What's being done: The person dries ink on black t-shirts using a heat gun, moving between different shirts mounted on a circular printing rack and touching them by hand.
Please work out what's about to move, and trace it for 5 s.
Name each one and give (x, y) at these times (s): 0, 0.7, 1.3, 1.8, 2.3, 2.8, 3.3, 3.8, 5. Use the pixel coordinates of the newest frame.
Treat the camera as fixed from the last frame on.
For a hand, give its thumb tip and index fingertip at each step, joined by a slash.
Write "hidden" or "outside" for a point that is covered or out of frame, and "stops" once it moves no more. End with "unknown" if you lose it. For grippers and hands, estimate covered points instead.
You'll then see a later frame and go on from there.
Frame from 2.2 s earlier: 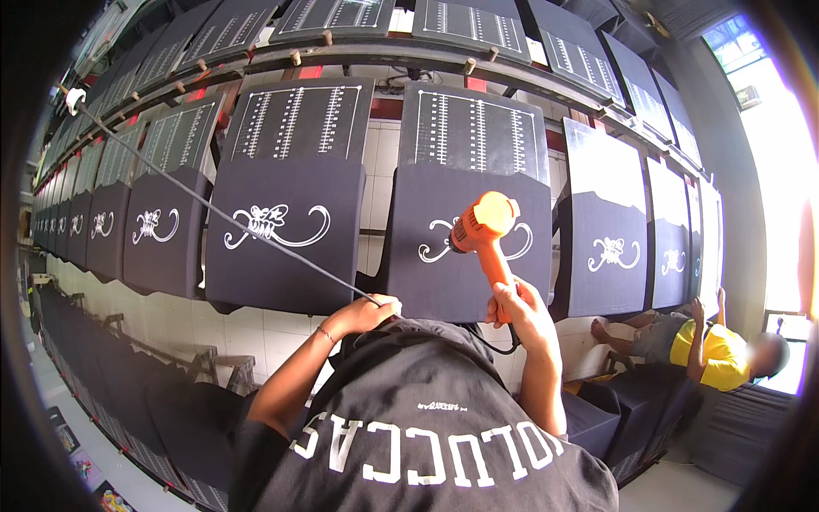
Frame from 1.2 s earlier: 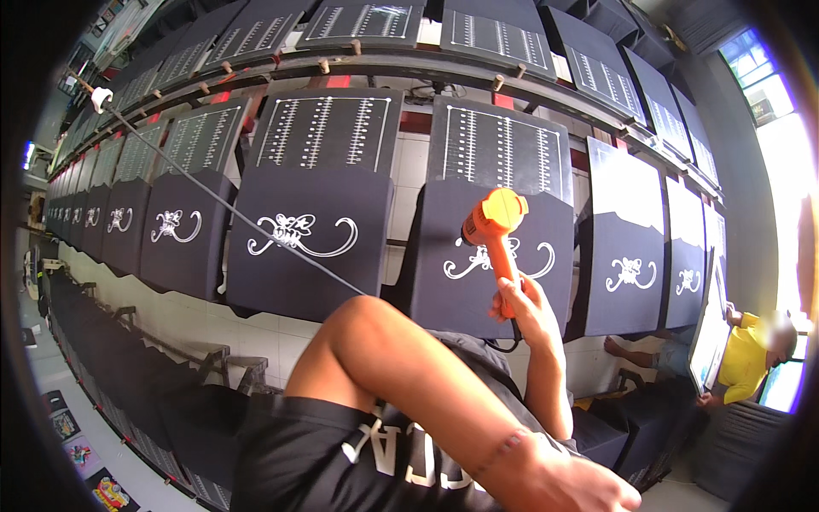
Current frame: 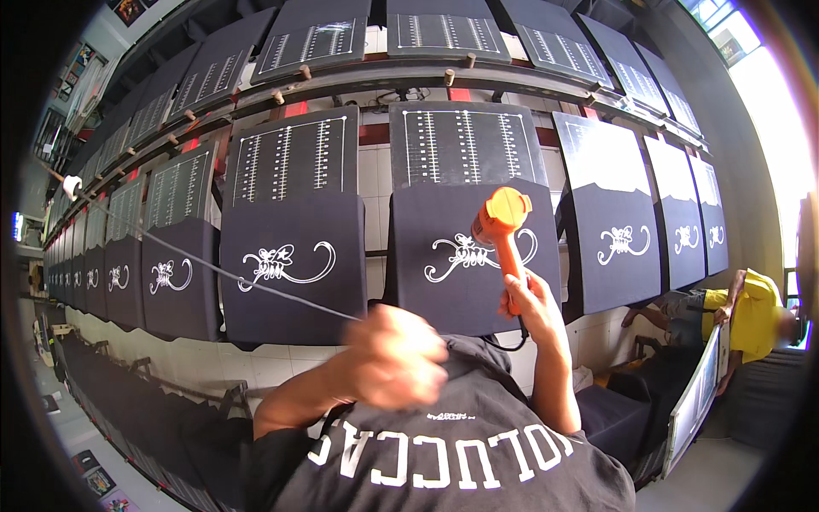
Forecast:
orange heat gun: (502, 224) (493, 251) (516, 242) (515, 224) (522, 221) (520, 238) (525, 253) (550, 250) (570, 221)
dark power cord: (243, 280) (243, 280) (243, 280) (243, 280) (243, 280) (243, 280) (256, 294) (270, 292) (275, 294)
left hand: (434, 374)/(420, 372) (253, 282)/(233, 285) (270, 272)/(247, 272) (294, 262)/(270, 253) (341, 270)/(319, 249) (264, 281)/(279, 263) (294, 300)/(307, 312) (320, 305)/(320, 309) (326, 304)/(320, 310)
right hand: (507, 276)/(503, 282) (510, 301)/(505, 307) (521, 295)/(515, 298) (524, 270)/(520, 282) (527, 267)/(523, 280) (527, 286)/(522, 295) (538, 301)/(534, 306) (565, 297)/(559, 301) (584, 262)/(578, 273)

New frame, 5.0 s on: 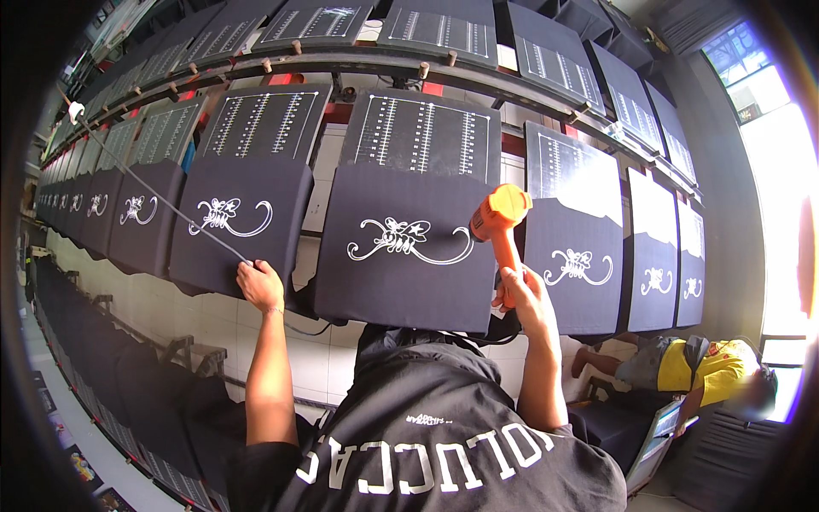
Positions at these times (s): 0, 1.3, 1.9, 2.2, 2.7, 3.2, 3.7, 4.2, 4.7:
orange heat gun: (500, 220) (587, 254) (599, 268) (594, 264) (590, 273) (609, 261) (607, 257) (598, 244) (613, 242)
dark power cord: (211, 238) (196, 253) (383, 314) (395, 284) (341, 260) stops
left hand: (257, 261)/(252, 266) (236, 270)/(237, 274) (433, 326)/(451, 338) (448, 298)/(458, 307) (397, 287)/(387, 291) stops
right hand: (508, 267)/(502, 279) (578, 293)/(569, 301) (606, 308)/(595, 311) (604, 303)/(592, 307) (605, 312)/(594, 314) (616, 299)/(606, 303) (620, 292)/(609, 298) (609, 280)/(599, 286) (618, 278)/(611, 288)

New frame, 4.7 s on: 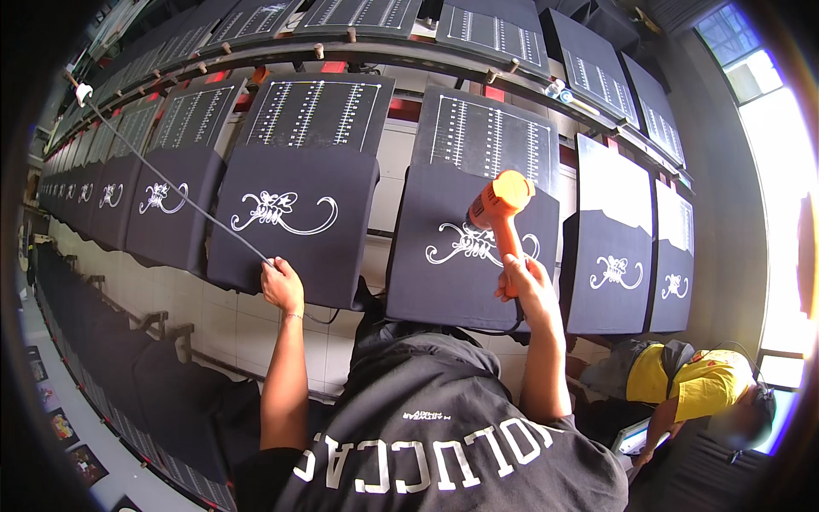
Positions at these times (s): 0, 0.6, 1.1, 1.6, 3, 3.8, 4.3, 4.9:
orange heat gun: (502, 207) (514, 214) (501, 241) (519, 243) (531, 227) (535, 254) (560, 260) (575, 248)
right hand: (507, 255)/(504, 269) (516, 264)/(510, 273) (514, 288)/(508, 298) (520, 292)/(515, 299) (524, 272)/(515, 284) (527, 301)/(520, 312) (547, 303)/(538, 316) (561, 286)/(551, 298)

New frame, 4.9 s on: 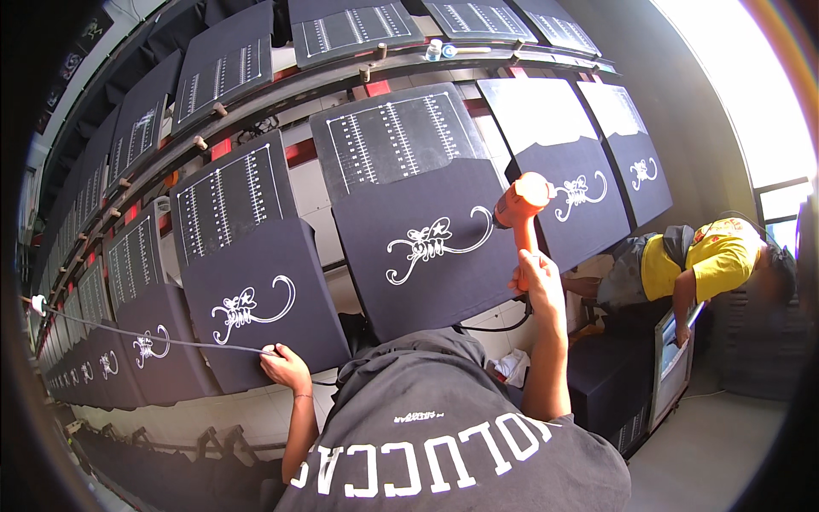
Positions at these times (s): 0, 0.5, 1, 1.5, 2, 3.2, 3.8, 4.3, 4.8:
orange heat gun: (522, 206) (511, 194) (505, 198) (595, 204) (595, 197) (610, 182) (599, 175) (606, 162) (610, 169)
dark power cord: (224, 347) (225, 347) (224, 347) (218, 345) (215, 364) (210, 363) (206, 365) stops
left hand: (278, 345)/(274, 349) (278, 344)/(273, 348) (275, 344)/(271, 348) (259, 344)/(258, 348) (257, 361)/(255, 360) (257, 363)/(256, 365) stops
right hand: (525, 250)/(521, 265) (515, 235)/(512, 250) (511, 245)/(508, 257) (590, 236)/(585, 248) (597, 232)/(591, 243) (606, 211)/(600, 224) (602, 206)/(596, 217) (604, 189)/(597, 200) (608, 195)/(601, 206)

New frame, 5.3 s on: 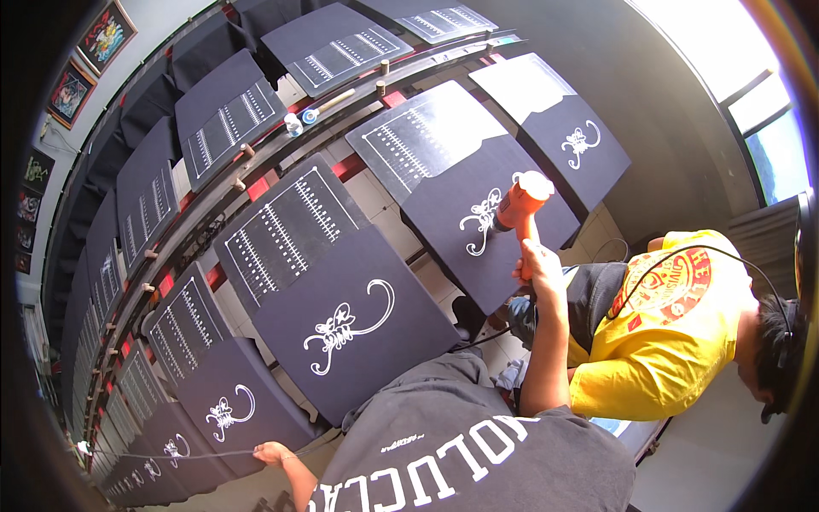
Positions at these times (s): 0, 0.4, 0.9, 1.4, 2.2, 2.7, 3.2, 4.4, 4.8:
orange heat gun: (525, 204) (520, 189) (527, 181) (526, 190) (544, 193) (560, 185) (563, 178) (540, 160) (554, 172)
right hand: (525, 241)/(521, 254) (521, 226)/(515, 237) (524, 214)/(518, 224) (524, 223)/(519, 235) (542, 222)/(536, 235) (556, 209)/(548, 220) (559, 200)/(550, 212) (540, 186)/(534, 197) (550, 194)/(543, 206)

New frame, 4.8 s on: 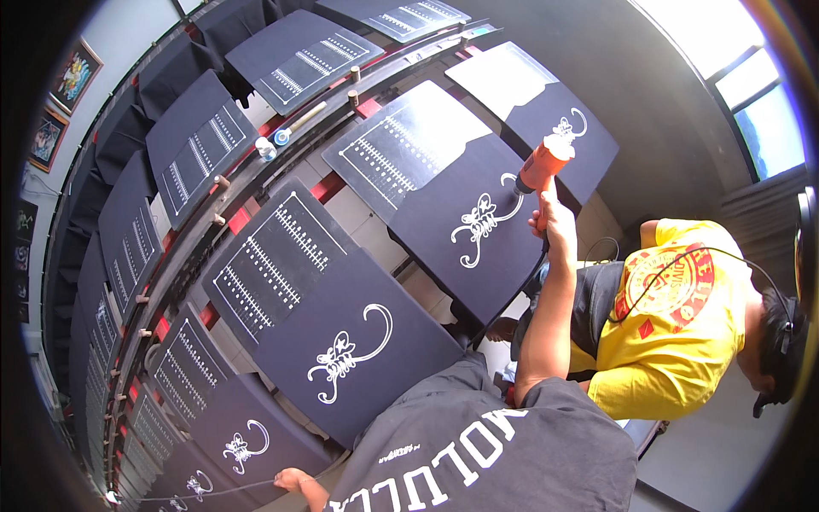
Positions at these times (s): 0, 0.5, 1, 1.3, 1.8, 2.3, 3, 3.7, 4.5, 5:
orange heat gun: (544, 168) (523, 201) (483, 251) (490, 279) (409, 473) outside outside outside outside outside
dark power cord: hidden hidden (245, 474) (245, 467) (258, 465) (273, 450) (269, 442) (268, 441) (273, 435) (273, 435)
right hand: (543, 192)/(536, 205) (525, 237)/(516, 245) (492, 286)/(488, 291) (496, 322)/(485, 319) (406, 507)/(402, 487) outside outside outside outside outside/(441, 511)

